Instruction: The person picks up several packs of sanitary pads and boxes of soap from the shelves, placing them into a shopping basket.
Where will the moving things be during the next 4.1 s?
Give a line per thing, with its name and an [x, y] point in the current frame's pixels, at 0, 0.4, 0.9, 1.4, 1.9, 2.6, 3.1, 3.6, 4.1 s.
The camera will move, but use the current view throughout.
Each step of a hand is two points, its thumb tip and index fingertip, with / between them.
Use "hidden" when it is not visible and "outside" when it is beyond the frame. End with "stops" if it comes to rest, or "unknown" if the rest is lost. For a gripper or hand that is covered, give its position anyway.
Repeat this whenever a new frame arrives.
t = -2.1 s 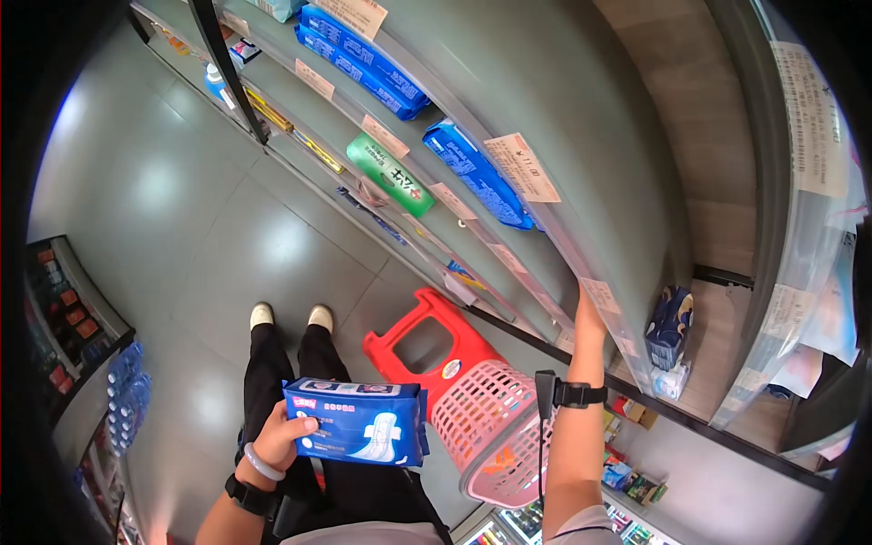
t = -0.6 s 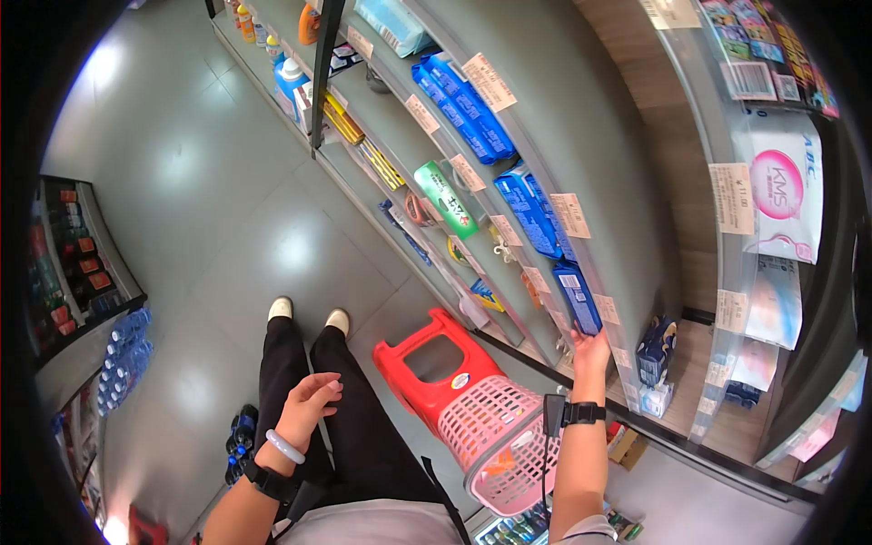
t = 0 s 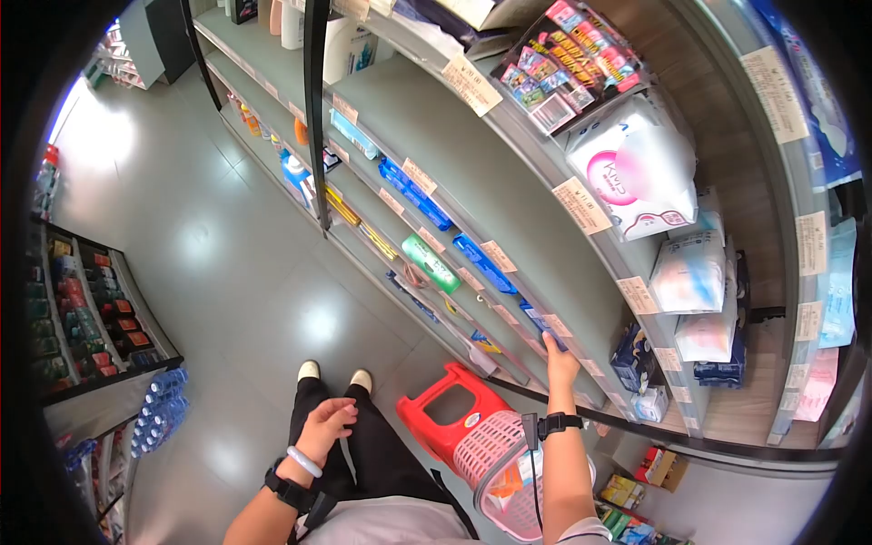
dark navy sanitary pad pack: [632, 357] [632, 357] [632, 357] [632, 357] [632, 357] [632, 357] [632, 357] [630, 376] [581, 437]
left hand: [347, 408]/[352, 403] [312, 383]/[318, 377] [281, 379]/[289, 372] [280, 324]/[289, 321] [317, 301]/[322, 302] [501, 316]/[499, 317] [642, 355]/[627, 343] [643, 371]/[634, 359] [570, 447]/[562, 425]
right hand: [547, 334]/[563, 333] [546, 332]/[553, 339] [552, 341]/[561, 341] [557, 344]/[560, 356] [549, 346]/[553, 356] [556, 427]/[582, 424] [577, 478]/[585, 472] [573, 476]/[576, 471] [592, 458]/[577, 441]

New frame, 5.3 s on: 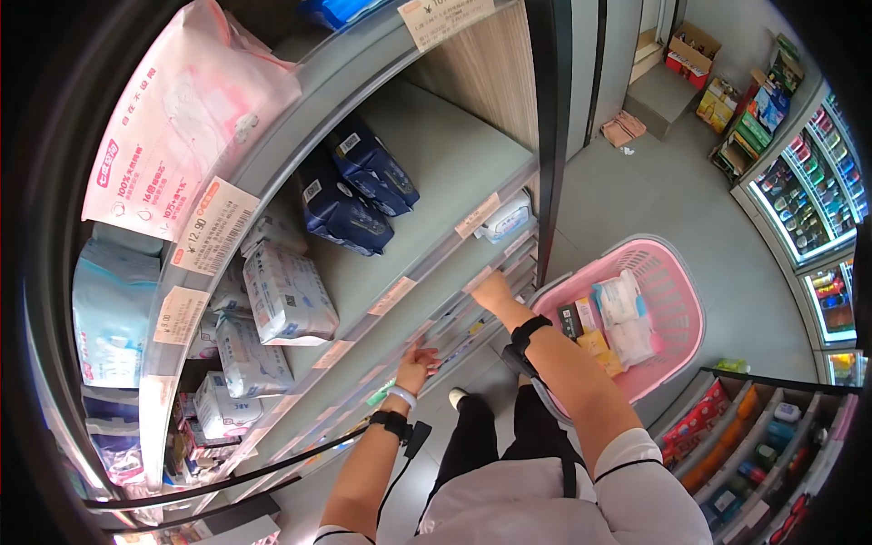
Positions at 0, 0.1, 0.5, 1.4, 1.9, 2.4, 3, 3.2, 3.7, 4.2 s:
small white and blue pack: [505, 218] [505, 218] [505, 218] [505, 218] [499, 214] [510, 274] [517, 260] [513, 262] hidden hidden
left hand: [428, 355]/[423, 336] [428, 353]/[424, 337] [415, 362]/[416, 351] [419, 399]/[421, 390] [421, 401]/[425, 393] [427, 409]/[429, 401] [429, 419]/[432, 413] unknown
right hand: [464, 280]/[467, 271] [462, 278]/[465, 270] [464, 278]/[465, 273] [507, 265]/[529, 236] [483, 237]/[505, 196] [505, 307]/[547, 251] [511, 280]/[545, 244] [506, 280]/[539, 242] [490, 255]/[509, 224] [498, 263]/[512, 232]

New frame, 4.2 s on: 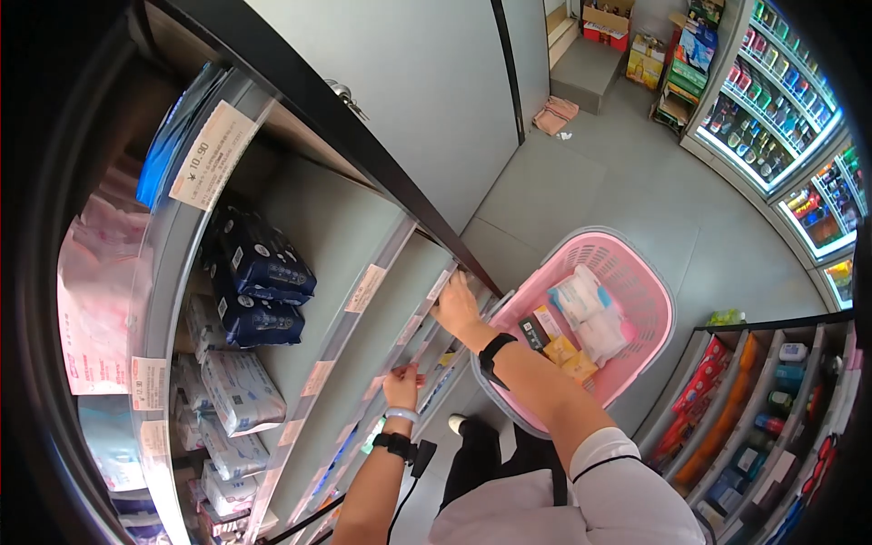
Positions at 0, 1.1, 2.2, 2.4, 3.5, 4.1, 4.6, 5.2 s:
orange soap box: hidden hidden [503, 409] [450, 442] outside [268, 526] [264, 532] [263, 532]
orange soap box: hidden hidden [472, 404] [425, 440] outside outside outside outside
left hand: [412, 365]/[410, 361] [417, 419]/[406, 405] [488, 438]/[484, 407] [447, 468]/[447, 430] outside outside outside outside
right hand: [431, 304]/[436, 271] [570, 361]/[568, 333] [528, 419]/[511, 389] [482, 447]/[461, 417] outside/[330, 537] [271, 525]/[270, 511] [270, 532]/[263, 516] outside/[303, 542]

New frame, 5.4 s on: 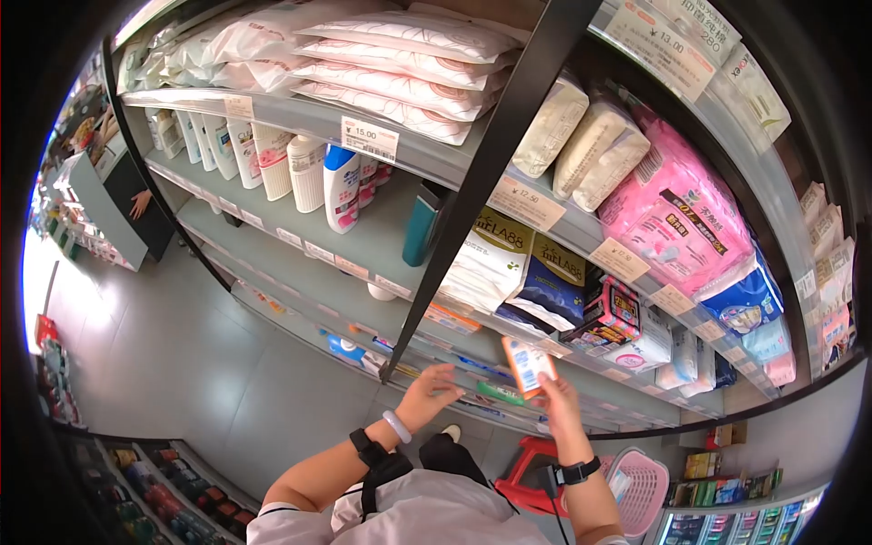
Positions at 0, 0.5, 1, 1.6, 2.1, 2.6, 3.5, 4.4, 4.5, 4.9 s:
orange soap box: [452, 317] [452, 320] [455, 317] [455, 317] [453, 317] [494, 335] [570, 367] [570, 367] [570, 367] hidden
orange soap box: hidden hidden hidden hidden hidden hidden [601, 511] [641, 504] [652, 498] [625, 467]
left hand: [460, 394]/[454, 367] [456, 357]/[468, 326] [454, 357]/[467, 321] [452, 358]/[465, 321] [454, 361]/[463, 322] [416, 434]/[416, 420] [548, 455]/[550, 443] [599, 460]/[599, 448] [614, 462]/[614, 450] [617, 458]/[616, 446]
right hand: [538, 377]/[532, 374] [514, 331]/[521, 321] [501, 317]/[507, 304] [501, 318]/[507, 299] [488, 314]/[498, 295] [532, 398]/[538, 388] [602, 505]/[602, 505] [648, 509]/[644, 511] [663, 506]/[655, 506] [643, 471]/[630, 469]

